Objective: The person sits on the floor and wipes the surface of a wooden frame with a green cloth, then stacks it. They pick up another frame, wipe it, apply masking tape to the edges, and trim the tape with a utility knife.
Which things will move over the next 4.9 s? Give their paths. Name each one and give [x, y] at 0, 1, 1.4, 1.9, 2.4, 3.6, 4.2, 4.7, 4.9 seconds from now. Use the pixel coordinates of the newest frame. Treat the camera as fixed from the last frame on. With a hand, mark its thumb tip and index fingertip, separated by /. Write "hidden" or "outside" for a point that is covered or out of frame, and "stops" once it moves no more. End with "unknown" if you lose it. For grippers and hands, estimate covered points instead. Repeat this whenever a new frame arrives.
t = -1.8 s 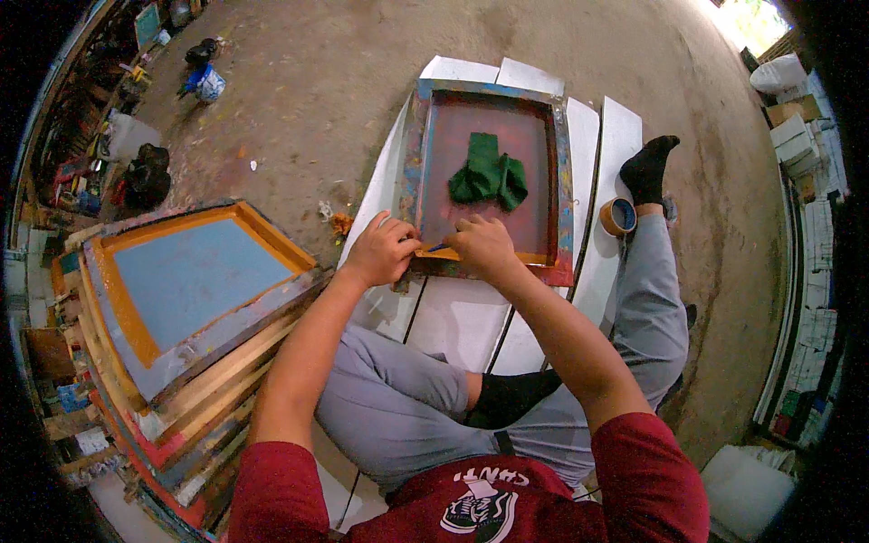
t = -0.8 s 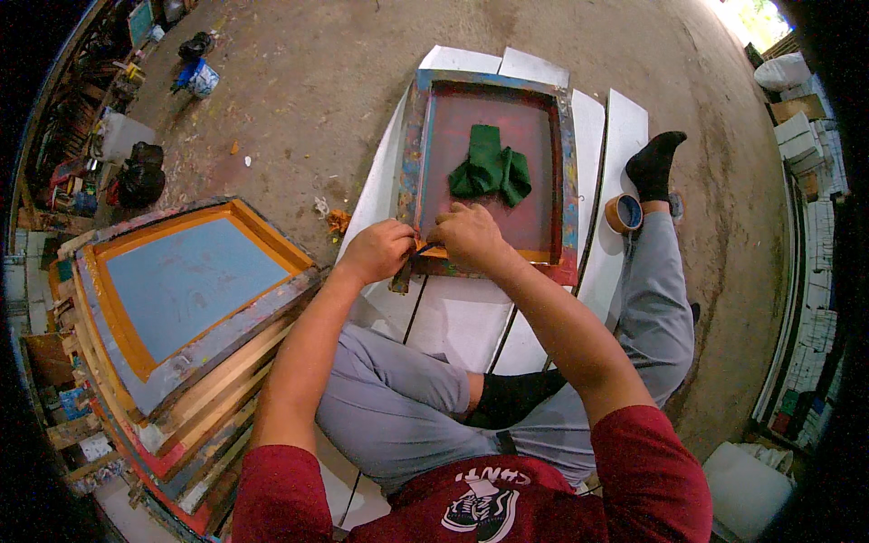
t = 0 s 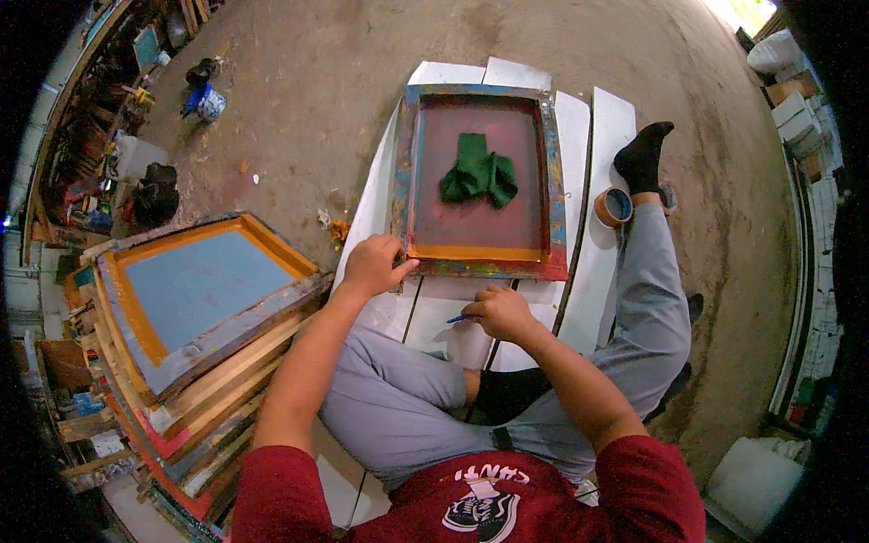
blue utility knife: [464, 318] [471, 300] stops
small piece of brown tape: hidden [364, 243] [369, 239] [362, 239] [367, 240] [412, 263] hidden hidden hidden
left hand: [404, 257]/[398, 249] [342, 222]/[363, 229] [348, 219]/[371, 229] [351, 225]/[362, 227] [355, 226]/[368, 229] [381, 239]/[377, 234] [416, 278]/[421, 250] [409, 280]/[415, 254] [424, 285]/[429, 252]
right hand: [475, 317]/[467, 315] [424, 278]/[429, 265] [375, 227]/[381, 226] [369, 231]/[369, 229] [376, 229]/[378, 219] [418, 280]/[413, 255] [462, 282]/[459, 253] [532, 276]/[535, 254] [548, 273]/[553, 251]

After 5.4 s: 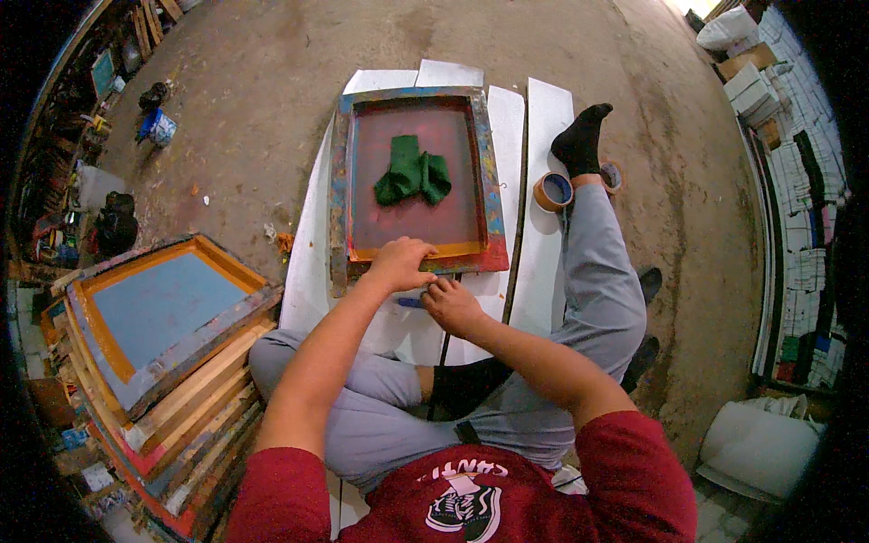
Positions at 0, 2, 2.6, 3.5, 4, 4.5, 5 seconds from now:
blue utility knife: [411, 301] hidden hidden hidden [532, 235] [538, 254] [538, 254]
left hand: [434, 280]/[434, 251] [492, 282]/[486, 264] [492, 278]/[486, 261] [490, 278]/[483, 260] [483, 271]/[475, 251] [446, 267]/[443, 256] [378, 281]/[375, 260]
right hand: [432, 308]/[430, 296] [486, 243]/[489, 231] [487, 232]/[493, 226] [502, 262]/[506, 254] [537, 243]/[544, 241] [481, 271]/[481, 250] [482, 274]/[471, 255]

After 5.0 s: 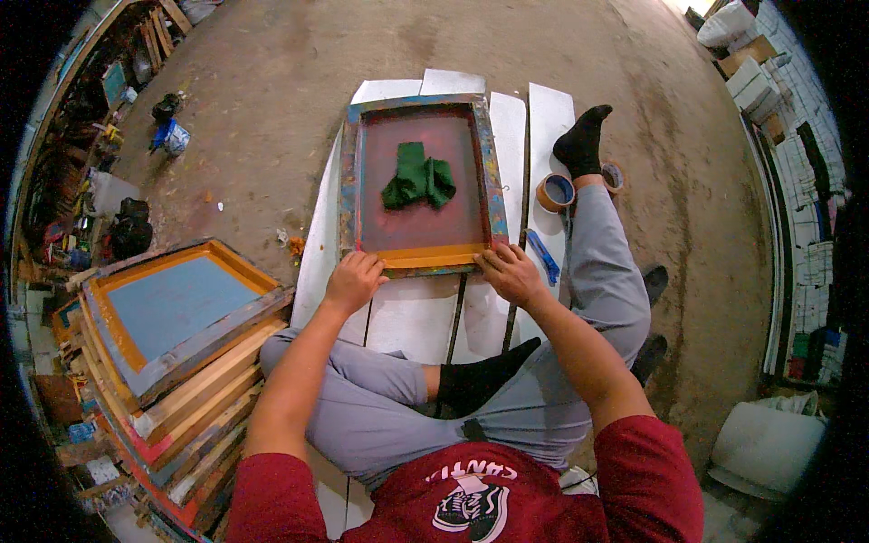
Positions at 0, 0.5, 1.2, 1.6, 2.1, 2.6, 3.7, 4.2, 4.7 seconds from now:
green cloth: [418, 179] [418, 179] [418, 179] [410, 210] [392, 246] [394, 246] [456, 244] [400, 249] [395, 246]
left hand: [386, 282]/[383, 262] [372, 291]/[374, 267] [359, 261]/[343, 255] [372, 271]/[343, 255] [371, 283]/[352, 260] [372, 282]/[348, 260] [371, 277]/[344, 260] [371, 289]/[351, 259] [370, 288]/[351, 259]
right hand: [487, 275]/[477, 256] [491, 276]/[483, 258] [444, 213]/[450, 199] [426, 211]/[424, 204] [386, 271]/[386, 266] [401, 269]/[401, 264] [478, 268]/[464, 256] [388, 276]/[383, 258] [383, 273]/[384, 261]

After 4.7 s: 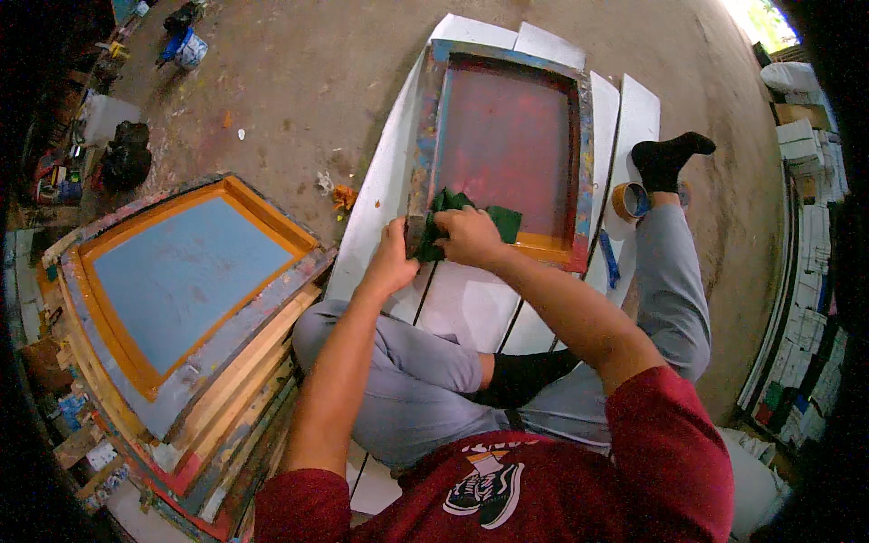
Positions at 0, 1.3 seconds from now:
green cloth: [466, 220] [528, 226]
right hand: [443, 246]/[445, 231] [520, 246]/[524, 242]

